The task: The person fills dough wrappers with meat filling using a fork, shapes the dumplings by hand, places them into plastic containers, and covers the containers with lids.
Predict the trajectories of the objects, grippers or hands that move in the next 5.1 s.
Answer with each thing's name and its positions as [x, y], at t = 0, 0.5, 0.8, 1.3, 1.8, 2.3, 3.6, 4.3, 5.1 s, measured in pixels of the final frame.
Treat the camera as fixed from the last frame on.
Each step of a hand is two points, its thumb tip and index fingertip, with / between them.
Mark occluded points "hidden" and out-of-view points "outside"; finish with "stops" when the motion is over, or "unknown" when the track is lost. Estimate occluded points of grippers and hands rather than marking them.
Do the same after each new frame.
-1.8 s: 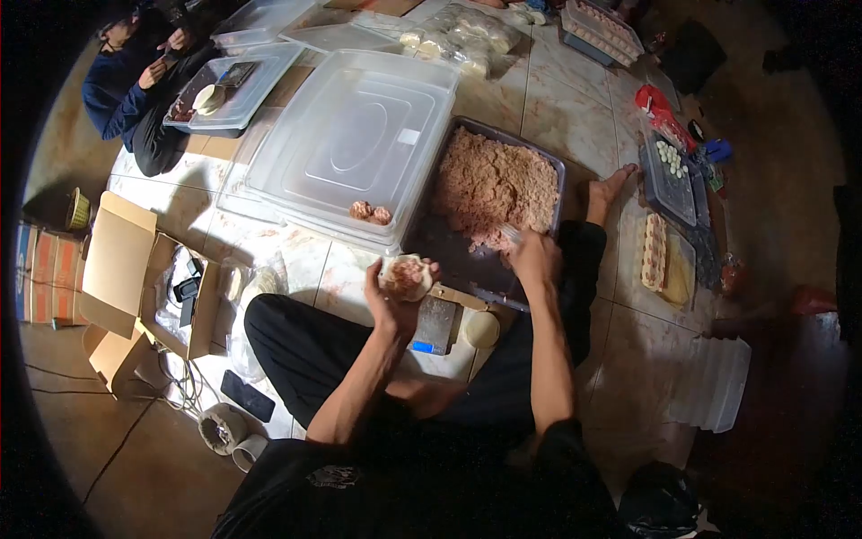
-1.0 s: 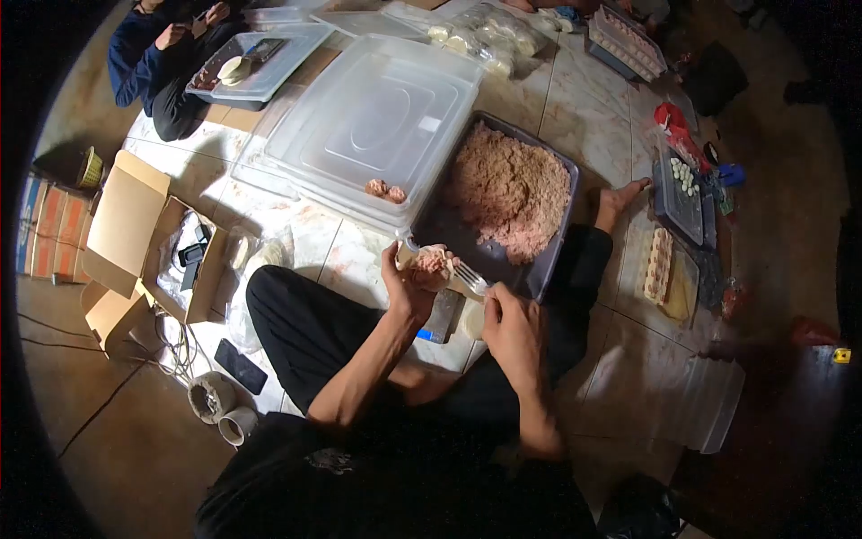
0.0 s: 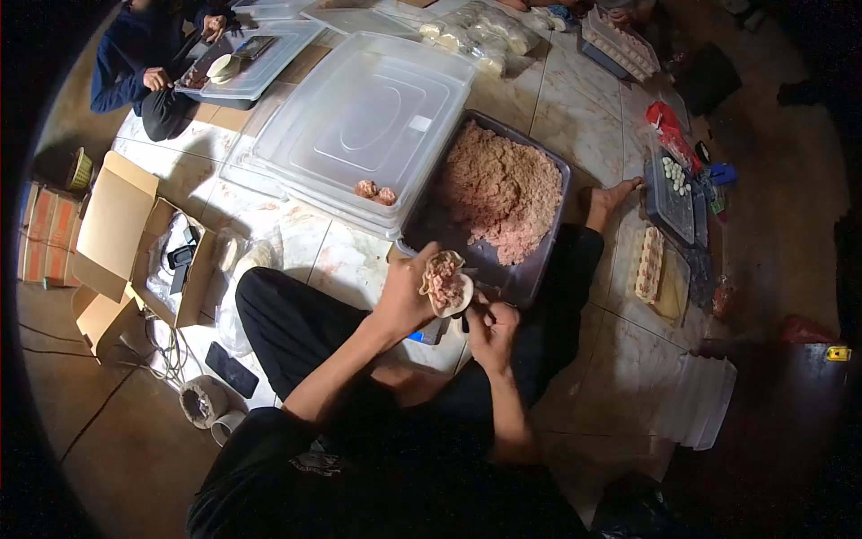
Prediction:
metal fork with blue handle: [466, 318] [492, 298] [493, 332] [514, 322] [460, 293] [491, 248] [469, 303] [524, 291] [477, 325]
meat dumpling in round wrapper: [446, 283] [446, 265] [448, 295] [422, 274] [431, 268] [427, 266] [439, 285] [437, 284] [373, 290]
left hand: [457, 292]/[449, 265] [485, 309]/[462, 256] [477, 318]/[467, 290] [473, 305]/[441, 280] [442, 270]/[428, 270] [442, 269]/[427, 256] [452, 297]/[443, 286] [448, 303]/[442, 289] [415, 293]/[401, 286]
right hand: [467, 303]/[464, 298] [502, 315]/[501, 307] [484, 322]/[482, 311] [503, 322]/[504, 318] [470, 299]/[477, 307] [499, 251]/[500, 260] [477, 317]/[483, 318] [527, 296]/[538, 291] [478, 327]/[479, 320]

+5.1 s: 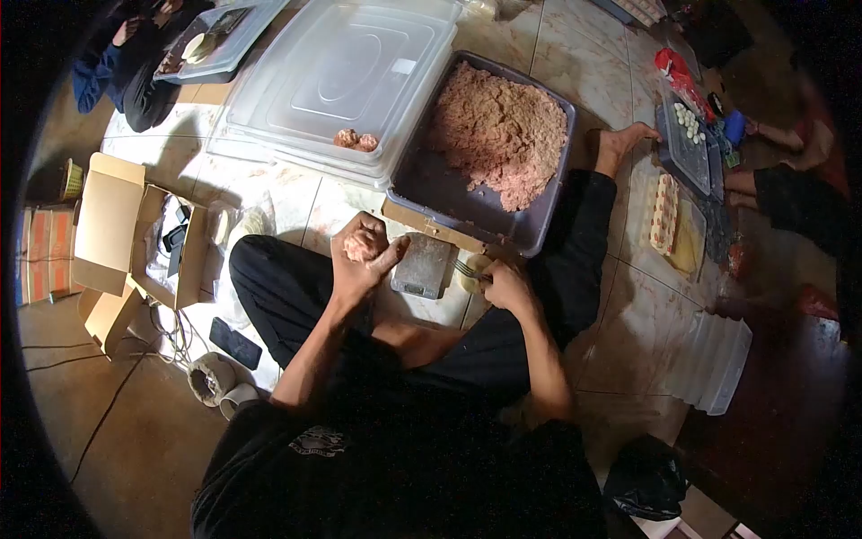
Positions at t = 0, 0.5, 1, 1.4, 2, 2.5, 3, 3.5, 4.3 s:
metal fork with blue handle: [481, 276] [518, 267] [525, 162] [490, 176] [459, 210] [484, 208] [432, 188] [456, 168] [432, 227]
meat dumpling in round wrapper: [362, 245] [413, 259] hidden hidden hidden [413, 258] stops
meat dumpling in round wrapper: [471, 274] [500, 267] [416, 242] [403, 243] [427, 203] [371, 243] [372, 228] [379, 238] [382, 220]
left hand: [406, 245]/[390, 239] [424, 272]/[400, 234] [418, 239]/[421, 235] [382, 231]/[397, 223] [440, 188]/[446, 202] [358, 228]/[368, 230] [348, 212]/[374, 205] [349, 221]/[379, 217] [340, 202]/[389, 197]
right hand: [482, 278]/[483, 271] [518, 278]/[523, 274] [521, 178]/[524, 183] [499, 188]/[501, 192] [458, 219]/[462, 214] [494, 207]/[495, 206] [441, 190]/[439, 187] [464, 166]/[468, 158] [447, 231]/[449, 227]

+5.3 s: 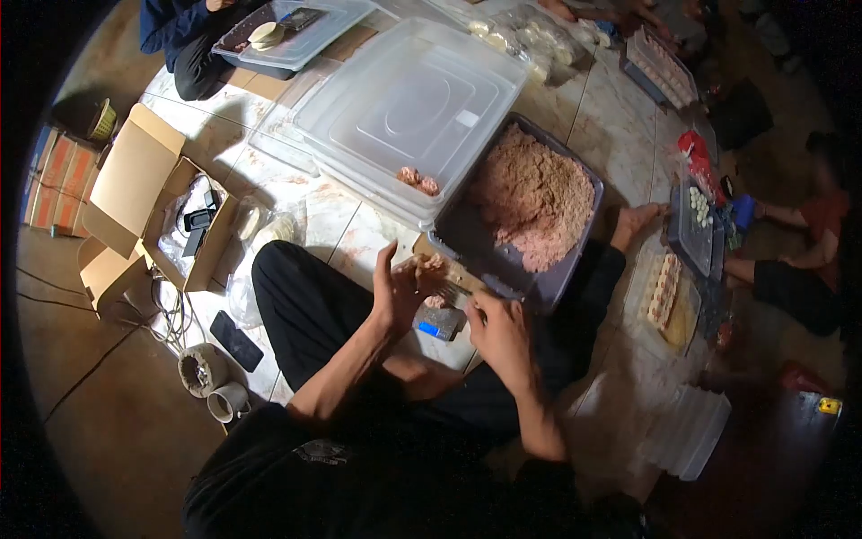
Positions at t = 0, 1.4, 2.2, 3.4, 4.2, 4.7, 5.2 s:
metal fork with blue handle: [466, 292] [504, 314] [524, 329] [516, 337] [478, 312] [488, 305] [502, 301]
meat dumpling in round wrapper: [423, 272] [467, 283] [475, 301] [462, 280] [462, 295] [463, 287] [469, 286]
left hand: [391, 244]/[435, 255] [484, 308]/[481, 269] [495, 316]/[486, 288] [504, 313]/[476, 284] [474, 298]/[472, 274] [489, 298]/[472, 282] [497, 299]/[477, 284]
right hand: [469, 300]/[473, 300] [505, 313]/[499, 308] [516, 332]/[515, 324] [512, 339]/[510, 331] [488, 318]/[493, 328] [501, 316]/[502, 327] [517, 312]/[518, 322]

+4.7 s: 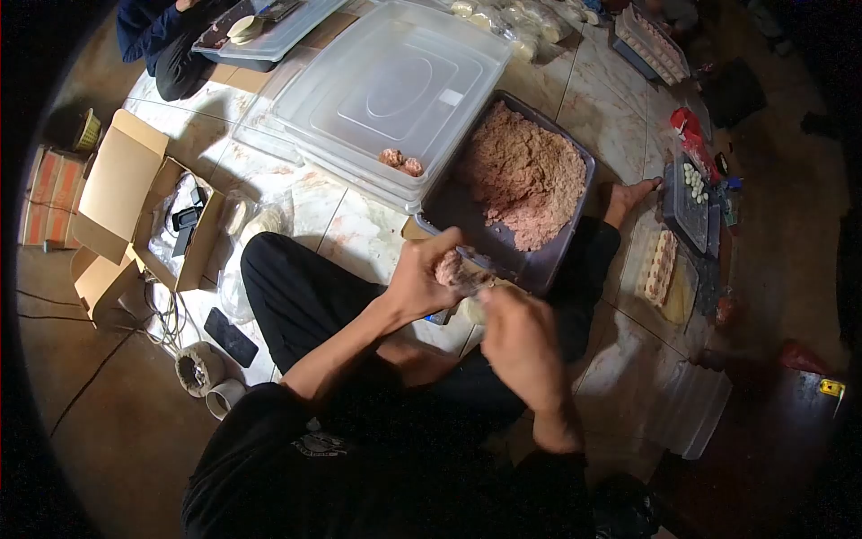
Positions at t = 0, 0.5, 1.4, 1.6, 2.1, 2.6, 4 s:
metal fork with blue handle: [478, 286] [492, 281] [545, 227] [479, 278] [486, 279] [519, 242] [515, 249]
meat dumpling in round wrapper: hidden hidden hidden hidden hidden [420, 279] [405, 125]
meat dumpling in round wrapper: [451, 268] [457, 267] [430, 254] [456, 268] [453, 266] [364, 259] hidden
left hand: [479, 279]/[460, 263] [486, 279]/[466, 265] [456, 257]/[434, 261] [462, 272]/[449, 266] [463, 277]/[457, 256] [411, 263]/[387, 270] [443, 305]/[440, 271]
right hand: [491, 297]/[493, 309] [507, 292]/[509, 303] [548, 233]/[549, 240] [491, 282]/[501, 293] [491, 283]/[501, 295] [523, 244]/[524, 245] [395, 135]/[391, 118]

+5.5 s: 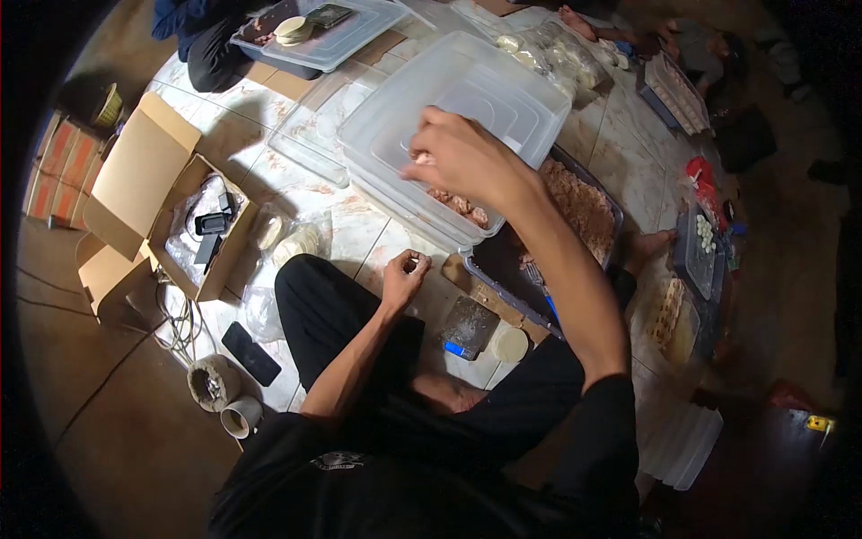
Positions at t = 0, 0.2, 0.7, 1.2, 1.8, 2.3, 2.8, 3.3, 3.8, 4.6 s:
metal fork with blue handle: [541, 286] [541, 286] [541, 286] [541, 286] [539, 257] [541, 268] [530, 307] [552, 330] [550, 311] [537, 329]
meat dumpling in round wrapper: [424, 159] [423, 165] [420, 180] stops
meat dumpling in round wrapper: [509, 344] [509, 344] [515, 342] [497, 347] [443, 308] [475, 293] [519, 278] [496, 279] [498, 293] [485, 294]
left hand: [428, 258]/[425, 265] [423, 257]/[423, 263] [438, 266]/[438, 272] [497, 327]/[497, 335] [433, 291]/[447, 293] [469, 272]/[482, 271] [534, 278]/[532, 273] [510, 276]/[511, 270] [481, 254]/[516, 275] [467, 262]/[502, 277]
right hand: [403, 164]/[419, 152] [376, 169]/[420, 180] [505, 358]/[516, 354] [534, 337]/[543, 323] [540, 271]/[545, 273] [547, 277]/[546, 273] [539, 318]/[539, 313] [564, 342]/[565, 337] [561, 325]/[562, 322] [550, 340]/[551, 339]

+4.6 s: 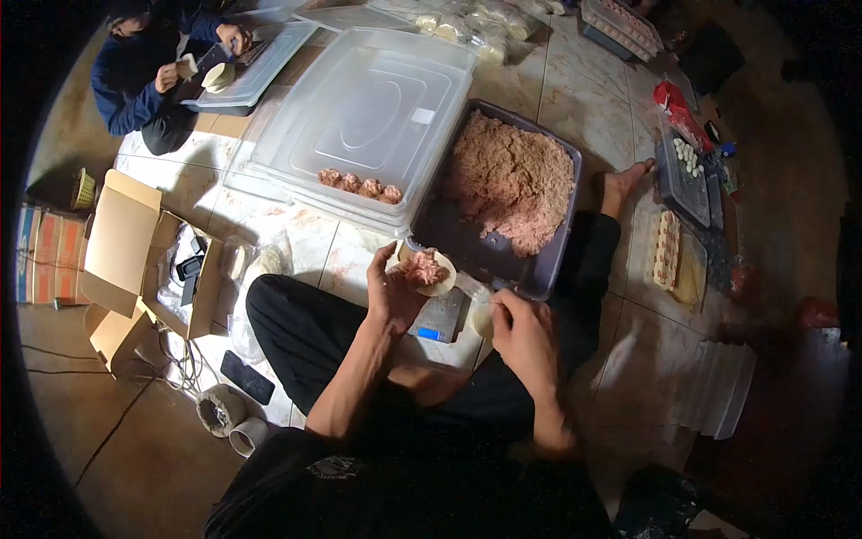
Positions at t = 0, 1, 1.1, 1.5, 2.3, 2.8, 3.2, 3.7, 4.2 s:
metal fork with blue handle: [485, 295] [506, 258] [504, 256] [447, 283] [501, 292] [490, 310] [501, 311] [494, 319] [518, 306]
meat dumpling in round wrapper: [426, 271] [422, 255] [412, 252] [425, 271] [442, 296] [450, 294] [431, 273] [440, 276] [428, 287]
left hand: [392, 242]/[437, 249] [407, 225]/[436, 234] [382, 225]/[426, 231] [379, 236]/[441, 248] [401, 254]/[454, 260] [463, 307]/[455, 291] [478, 306]/[455, 272] [481, 303]/[459, 279] [466, 309]/[439, 273]
right hand: [497, 303]/[499, 302] [520, 260]/[524, 260] [513, 257]/[517, 258] [458, 297]/[463, 295] [463, 279]/[469, 287] [479, 312]/[479, 307] [503, 314]/[499, 307] [495, 317]/[493, 306] [514, 316]/[513, 305]

